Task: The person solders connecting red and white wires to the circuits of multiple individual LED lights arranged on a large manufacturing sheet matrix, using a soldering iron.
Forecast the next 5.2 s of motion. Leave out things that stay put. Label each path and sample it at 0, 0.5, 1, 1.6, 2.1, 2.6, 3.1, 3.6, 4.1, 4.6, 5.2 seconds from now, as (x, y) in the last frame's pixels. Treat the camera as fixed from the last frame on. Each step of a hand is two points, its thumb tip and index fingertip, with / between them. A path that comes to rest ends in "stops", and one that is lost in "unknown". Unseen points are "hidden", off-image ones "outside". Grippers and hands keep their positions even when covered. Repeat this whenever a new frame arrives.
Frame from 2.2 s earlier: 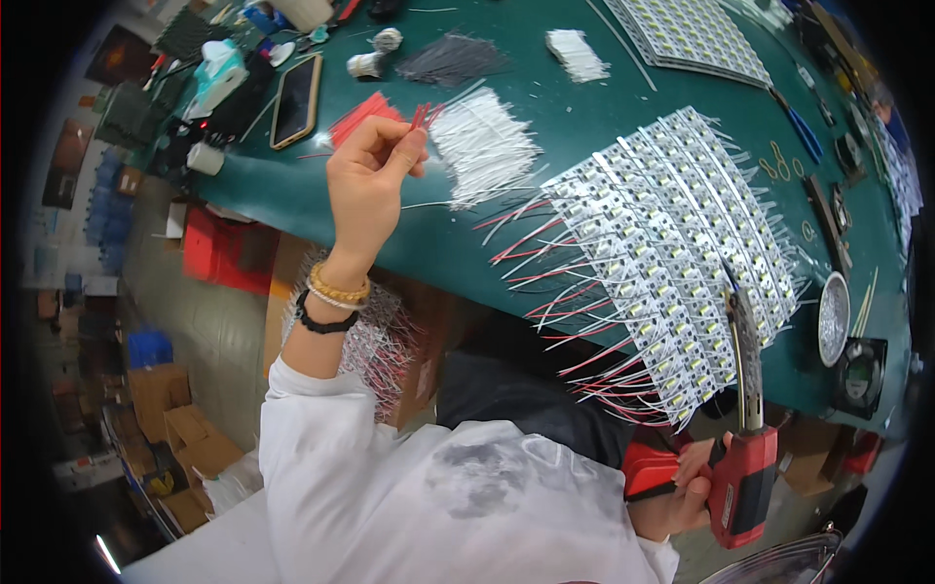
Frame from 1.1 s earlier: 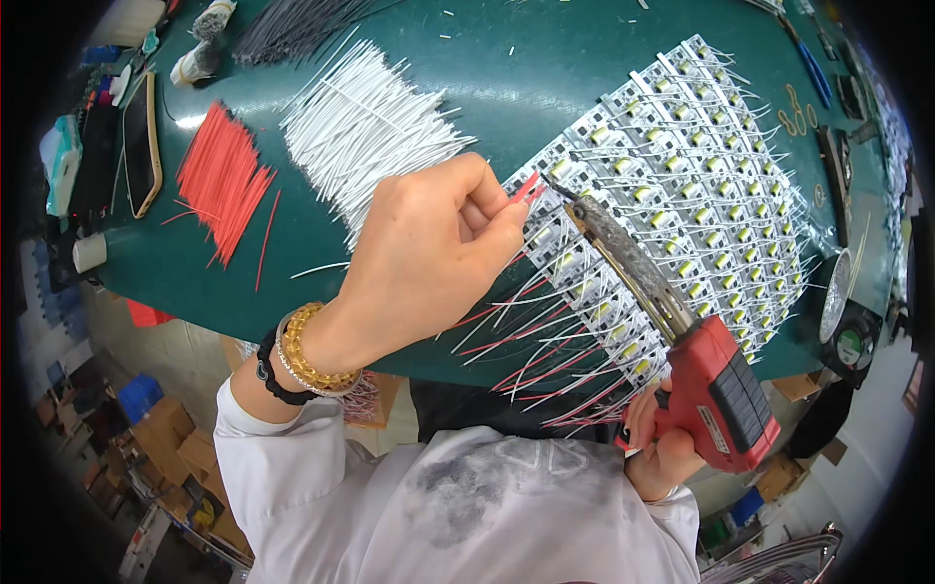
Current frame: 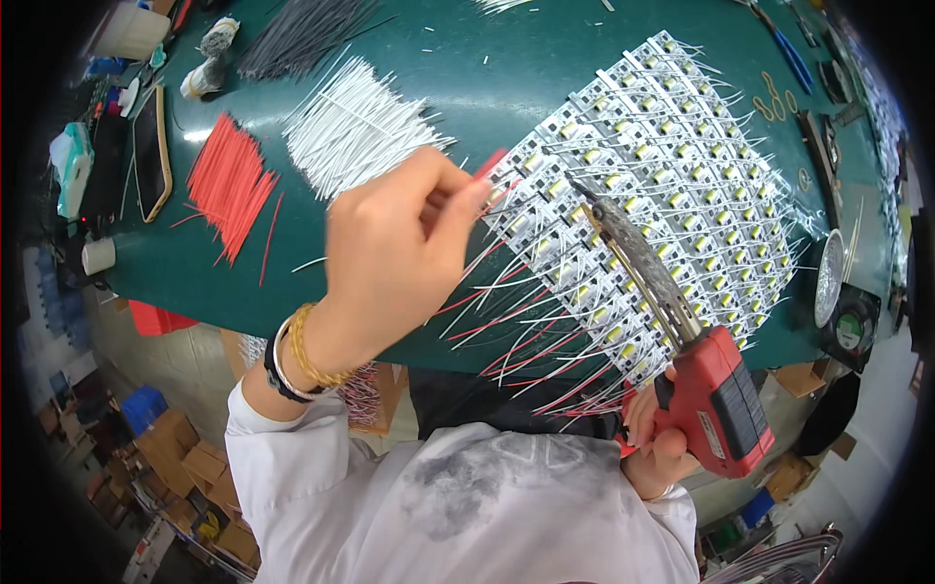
red soldering gun: (711, 365) (699, 365) (695, 362) (714, 384) (719, 393) (701, 378) (705, 386) (719, 399) (694, 393) (693, 401) (720, 428)
small bunch of red wires: (488, 166) (522, 215) (525, 214) (522, 206) (545, 233) (535, 238) (536, 235) (569, 253) (564, 258) (561, 257) (591, 279)
left hand: (484, 199)/(466, 207) (513, 224)/(495, 236) (517, 223)/(494, 234) (514, 219)/(494, 231) (537, 243)/(523, 252) (542, 239)/(520, 251) (542, 236)/(519, 246) (551, 249)/(539, 263) (555, 258)/(540, 272) (554, 258)/(539, 271) (576, 282)/(572, 287)
right hand: (654, 438)/(653, 382) (651, 452)/(654, 386) (630, 438)/(635, 389) (670, 470)/(672, 370) (672, 490)/(673, 385) (663, 460)/(661, 392) (664, 467)/(669, 389) (685, 488)/(678, 390) (651, 465)/(659, 404) (643, 438)/(649, 415) (681, 502)/(672, 416)

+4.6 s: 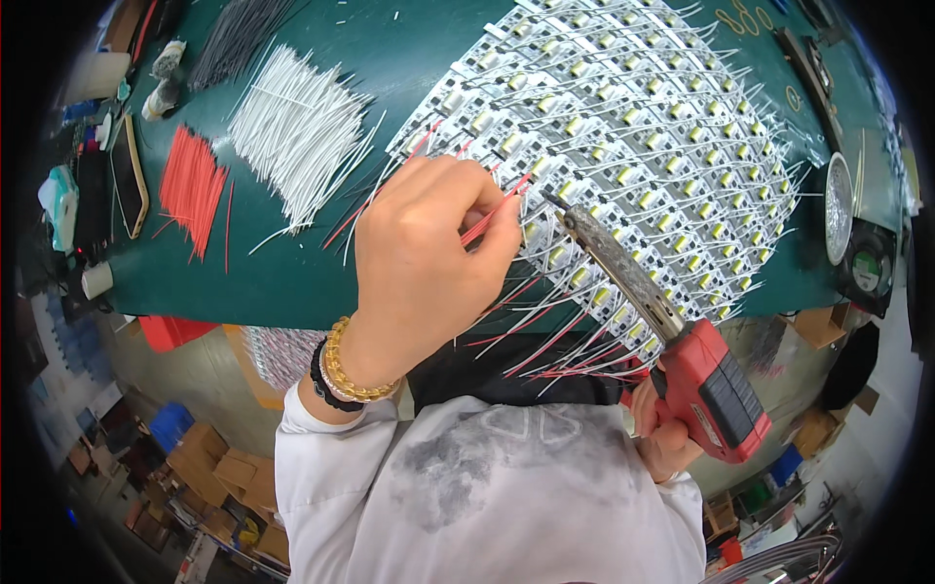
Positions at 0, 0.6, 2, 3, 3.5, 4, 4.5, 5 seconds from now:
red soldering gun: (698, 355) (729, 384) (713, 376) (703, 388) (698, 389) (706, 390) (723, 399) (710, 402)
small bunch of red wires: (508, 197) (546, 218) (538, 213) (563, 238) (566, 240) (566, 238) (430, 321) (583, 257)
left hand: (503, 200)/(484, 215) (530, 222)/(524, 228) (527, 214)/(512, 225) (556, 245)/(543, 254) (560, 250)/(544, 270) (558, 248)/(545, 267) (463, 333)/(446, 336) (572, 268)/(562, 281)
right hand: (646, 400)/(650, 372) (687, 474)/(674, 372) (674, 464)/(667, 365) (648, 427)/(658, 409) (639, 426)/(642, 415) (660, 424)/(662, 405) (689, 489)/(680, 392) (665, 435)/(661, 441)

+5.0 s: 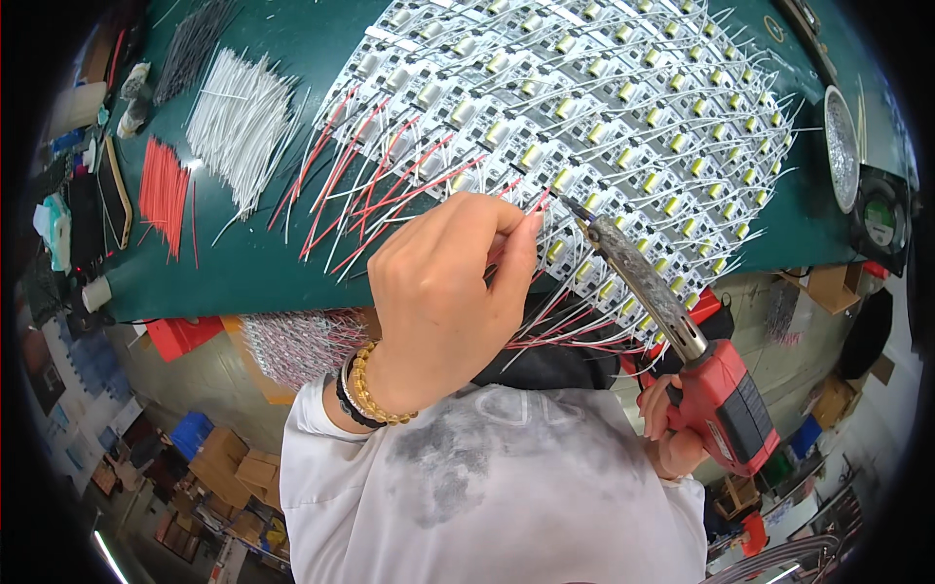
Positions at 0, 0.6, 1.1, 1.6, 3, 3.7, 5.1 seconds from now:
red soldering gun: (714, 374) (721, 379) (727, 392) (700, 384) (700, 392) (745, 376) (742, 397)
small bunch of red wires: (533, 209) (533, 206) (563, 245) (563, 233) (592, 250) hidden (515, 288)
left hand: (524, 223)/(510, 238) (524, 224)/(508, 240) (546, 255)/(535, 267) (543, 242)/(531, 256) (571, 253)/(565, 271) (577, 266)/(565, 271) (471, 288)/(460, 287)
right hand: (665, 412)/(661, 420) (668, 440)/(670, 431) (680, 456)/(675, 422) (648, 416)/(666, 412) (648, 417)/(659, 412) (713, 443)/(708, 360) (704, 461)/(704, 371)

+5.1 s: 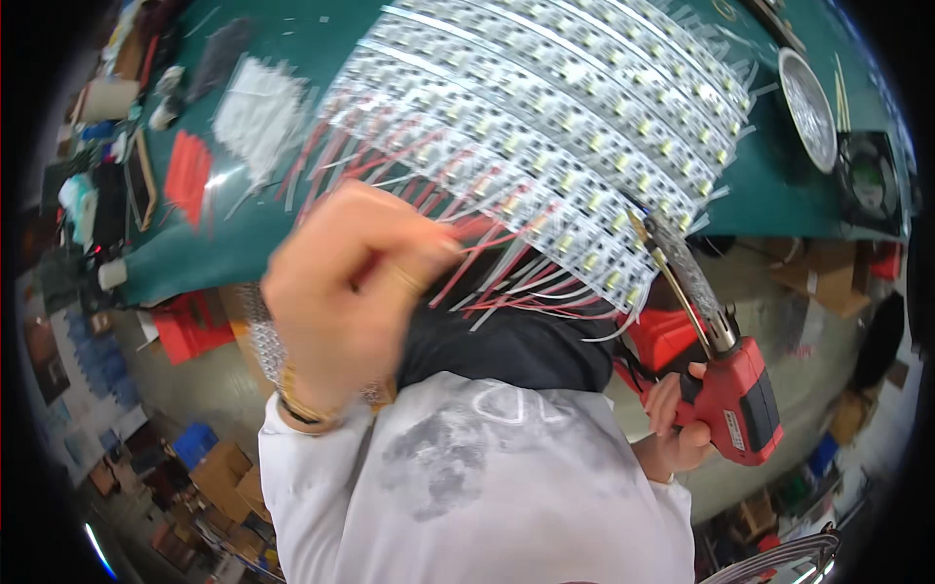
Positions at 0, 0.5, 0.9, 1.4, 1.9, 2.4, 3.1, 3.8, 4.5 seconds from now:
red soldering gun: (735, 371) (720, 394) (714, 395) (735, 384) (748, 399) (719, 391) (719, 390) (741, 403) (727, 402)
small bunch of red wires: (465, 231) (573, 235) (575, 233) (570, 232) (596, 249) (592, 246) (594, 245) (580, 231) (609, 266)
left hand: (427, 231)/(415, 227) (566, 248)/(551, 270) (564, 244)/(551, 262) (558, 245)/(546, 258) (586, 264)/(570, 274) (586, 259)/(567, 272) (585, 253)/(566, 266) (562, 244)/(555, 256) (597, 274)/(581, 284)
right hand: (699, 442)/(693, 349) (681, 464)/(677, 417) (671, 430)/(681, 441) (696, 468)/(690, 398) (709, 487)/(697, 392) (679, 438)/(694, 433) (678, 437)/(692, 450) (709, 467)/(699, 445) (681, 477)/(697, 453)

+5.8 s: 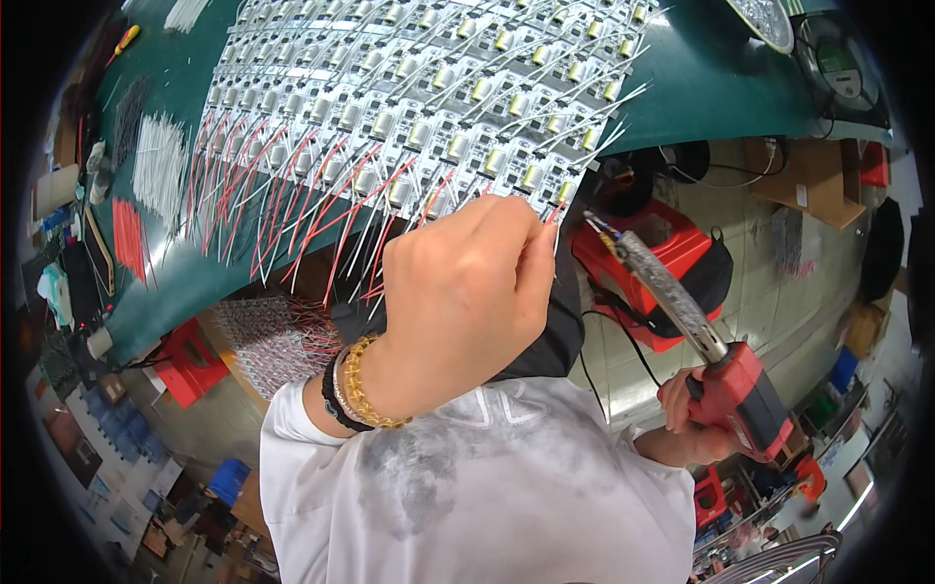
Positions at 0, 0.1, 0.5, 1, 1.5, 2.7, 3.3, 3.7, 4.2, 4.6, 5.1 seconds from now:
red soldering gun: (732, 375) (719, 367) (705, 365) (749, 362) (682, 158) (663, 188) (648, 200) (669, 219) (698, 209) (659, 217) (620, 278)
small bunch of red wires: (551, 219) (549, 217) (551, 220) (551, 217) (193, 137) (231, 77) (236, 76) (237, 83) (203, 113) (211, 128) (241, 146)
long thin metal strip: hidden hidden hidden hidden (348, 130) (375, 99) (385, 100) (383, 95) (379, 95) (376, 111) (354, 135)
left hand: (538, 233)/(518, 247) (538, 231)/(519, 244) (534, 230)/(518, 244) (544, 225)/(522, 238) (200, 148)/(200, 160) (231, 84)/(232, 76) (226, 84)/(226, 79) (221, 92)/(225, 78) (221, 117)/(223, 90) (222, 127)/(221, 101) (209, 148)/(221, 114)
right hand: (698, 441)/(681, 415) (675, 415)/(668, 415) (698, 414)/(671, 389) (729, 437)/(704, 337) (616, 183)/(646, 170) (621, 200)/(662, 187) (614, 208)/(652, 191) (623, 203)/(645, 195) (596, 210)/(632, 181) (570, 219)/(647, 194) (572, 230)/(628, 214)

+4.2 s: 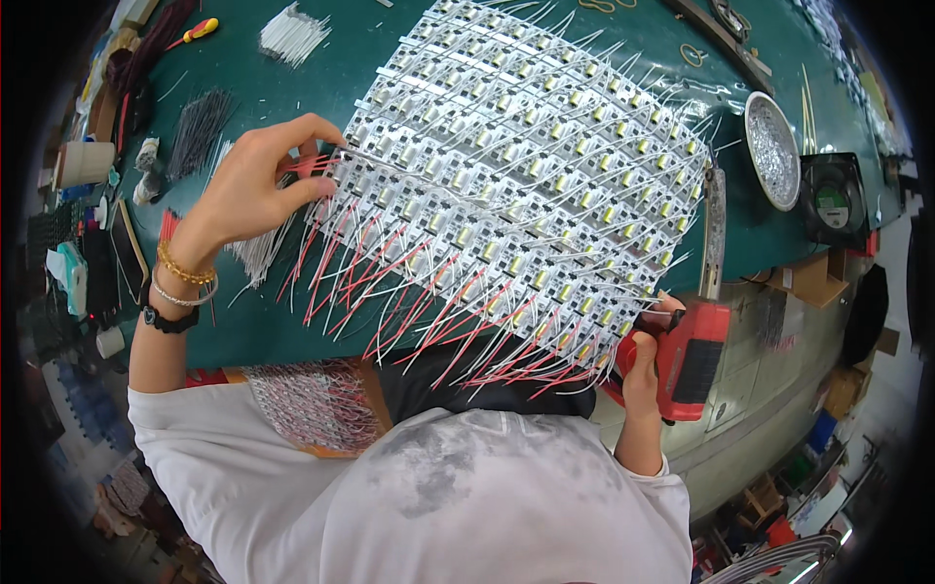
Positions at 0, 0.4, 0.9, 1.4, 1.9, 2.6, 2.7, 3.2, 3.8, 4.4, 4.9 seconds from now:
red soldering gun: (703, 328) (675, 334) (643, 375) (642, 385) (747, 380) (762, 354) (771, 350) (907, 253) (631, 136) hidden (854, 239)
small bunch of red wires: (307, 165) (313, 184) (341, 210) (332, 207) (241, 88) (302, 78) (297, 98) (287, 141) (357, 151) (369, 161) (367, 164)
long thin metal strip: (494, 212) (495, 229) (480, 250) (476, 261) outside (275, 16) stops
left hand: (327, 177)/(331, 148) (323, 185)/(329, 161) (303, 201)/(327, 174) (293, 199)/(320, 174) (262, 98)/(262, 111) (300, 82)/(314, 98) (287, 109)/(306, 118) (281, 157)/(298, 149) (361, 155)/(348, 164) (376, 166)/(358, 178) (374, 162)/(356, 172)
right hand: (632, 324)/(658, 302) (611, 327)/(670, 317) (610, 335)/(658, 335) (606, 355)/(628, 343) (703, 355)/(730, 340) (710, 364)/(711, 348) (717, 354)/(717, 344) (850, 284)/(890, 229) (648, 258)/(643, 158) unknown

